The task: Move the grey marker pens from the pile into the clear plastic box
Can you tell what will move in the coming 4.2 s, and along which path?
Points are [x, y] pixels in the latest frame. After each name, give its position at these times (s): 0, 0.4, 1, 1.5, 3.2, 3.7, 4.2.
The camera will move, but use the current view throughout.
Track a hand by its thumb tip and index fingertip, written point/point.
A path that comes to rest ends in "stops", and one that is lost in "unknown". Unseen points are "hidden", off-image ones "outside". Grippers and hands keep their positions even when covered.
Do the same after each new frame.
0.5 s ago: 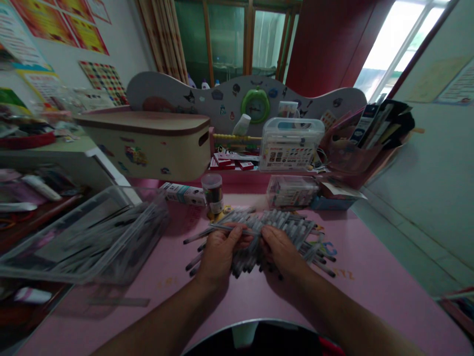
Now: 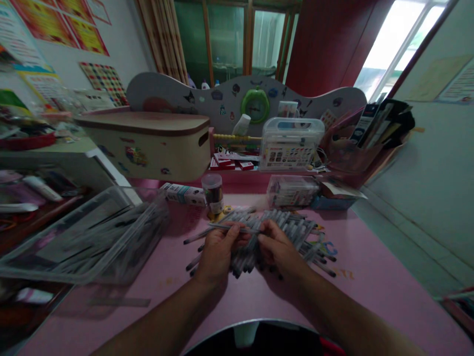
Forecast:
grey marker pen: [234, 228] [234, 227] [228, 224] [191, 212] [219, 213] hidden hidden
left hand: [243, 224]/[242, 227] [243, 223]/[242, 227] [235, 219]/[236, 224] [196, 202]/[201, 206] [232, 219]/[232, 217] unknown
right hand: [256, 232]/[261, 236] [256, 231]/[260, 234] [265, 240]/[262, 231] [263, 228]/[270, 235] [266, 232]/[259, 232] stops

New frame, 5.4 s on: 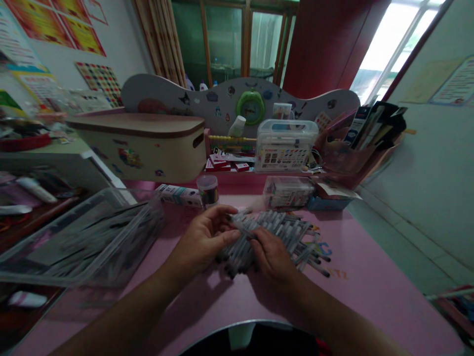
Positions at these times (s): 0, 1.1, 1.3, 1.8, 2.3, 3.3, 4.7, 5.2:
grey marker pen: [238, 229] [238, 227] [238, 227] [233, 223] [231, 263] [229, 229] stops
left hand: [243, 235]/[243, 220] [246, 230]/[248, 237] [247, 229]/[248, 239] [239, 221]/[240, 229] [248, 249]/[248, 242] [236, 223]/[239, 226] [237, 225]/[239, 228] [233, 222]/[236, 227]
right hand: [249, 241]/[242, 244] [243, 244]/[232, 250] [244, 243]/[231, 244] [247, 235]/[239, 240] [258, 224]/[263, 245] [257, 224]/[256, 233] [253, 228]/[256, 242] [253, 233]/[255, 237]

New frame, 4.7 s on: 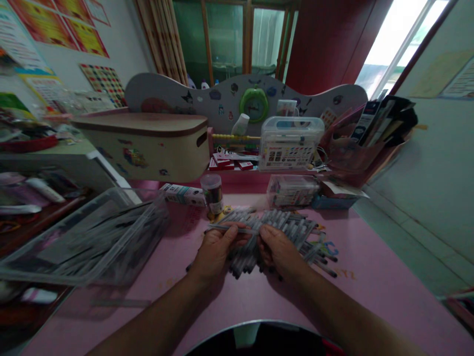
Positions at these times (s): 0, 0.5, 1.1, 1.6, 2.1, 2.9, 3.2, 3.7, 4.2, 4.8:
grey marker pen: [234, 229] [233, 228] [222, 217] [240, 246] [248, 254] [101, 180] [118, 202] hidden hidden hidden
left hand: [241, 224]/[243, 227] [237, 221]/[240, 226] [239, 220]/[234, 215] [250, 241]/[252, 232] [255, 246]/[261, 239] [115, 199]/[120, 195] [122, 205]/[124, 197] [210, 228]/[216, 229] [213, 230]/[215, 229] [240, 236]/[243, 235]
right hand: [257, 227]/[261, 241] [258, 232]/[259, 237] [254, 231]/[259, 240] [268, 235]/[267, 221] [253, 243]/[244, 227] [265, 234]/[256, 229] [264, 235]/[254, 230] [263, 236]/[253, 231] [262, 237]/[253, 232] [256, 237]/[247, 234]

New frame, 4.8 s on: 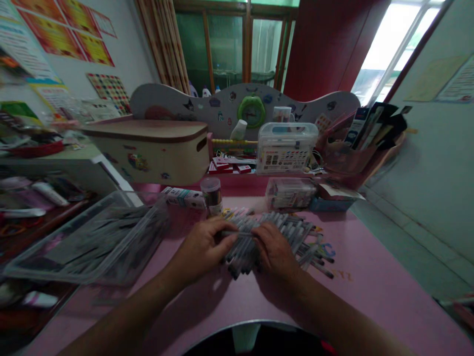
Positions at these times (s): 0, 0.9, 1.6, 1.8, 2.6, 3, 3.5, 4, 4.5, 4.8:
grey marker pen: [237, 233] [237, 229] [238, 230] [237, 229] [233, 253] [231, 231] [231, 230] [231, 231] [222, 226] [225, 230]
left hand: [238, 237]/[241, 236] [248, 232]/[251, 235] [248, 232]/[249, 240] [247, 232]/[248, 239] [244, 238]/[248, 238] [239, 226]/[243, 229] [239, 227]/[241, 230] [239, 226]/[240, 229] [229, 220]/[232, 225] [230, 224]/[235, 231]
right hand: [254, 239]/[246, 235] [246, 241]/[233, 234] [246, 244]/[233, 246] [243, 244]/[231, 244] [258, 228]/[265, 244] [255, 230]/[261, 242] [255, 233]/[257, 236] [256, 227]/[259, 242] [252, 233]/[258, 239] [256, 239]/[253, 241]

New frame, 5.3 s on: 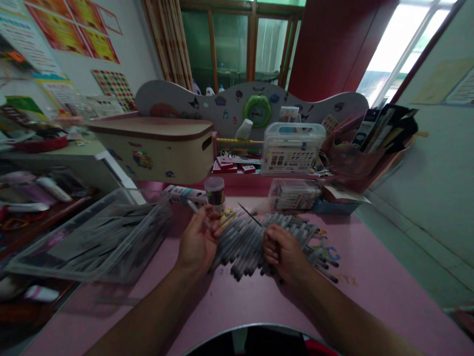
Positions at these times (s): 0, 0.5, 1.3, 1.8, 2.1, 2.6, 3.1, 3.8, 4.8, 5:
grey marker pen: [201, 216] [245, 254] [225, 224] hidden hidden hidden hidden hidden hidden hidden
grey marker pen: hidden hidden hidden hidden hidden hidden [225, 212] [250, 234] [238, 243] [240, 267]
left hand: [208, 207]/[211, 208] [247, 241]/[252, 242] [235, 229]/[234, 232] unknown
right hand: [265, 232]/[272, 241] [263, 246]/[256, 236] [263, 248]/[255, 237] [262, 247]/[253, 243] [261, 248]/[253, 243] [260, 247]/[253, 243] [260, 247]/[252, 243] [256, 243]/[243, 235] [260, 228]/[260, 238] [264, 225]/[268, 246]

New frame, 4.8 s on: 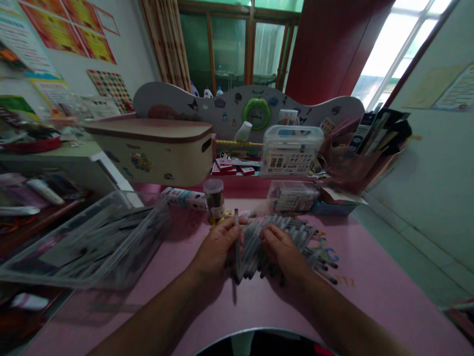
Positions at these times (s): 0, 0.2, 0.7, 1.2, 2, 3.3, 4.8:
grey marker pen: [238, 245] [240, 270] [241, 246] [237, 236] [236, 233] [235, 231] [250, 273]
left hand: [245, 225]/[245, 225] [258, 247]/[255, 239] [255, 245]/[256, 237] [248, 232]/[249, 233] [245, 229]/[246, 232] [238, 225]/[240, 230] [255, 249]/[259, 248]
right hand: [260, 230]/[260, 240] [263, 227]/[268, 248] [267, 224]/[271, 248] [262, 230]/[264, 242] [260, 233]/[262, 242] [261, 229]/[263, 244] [264, 247]/[258, 243]

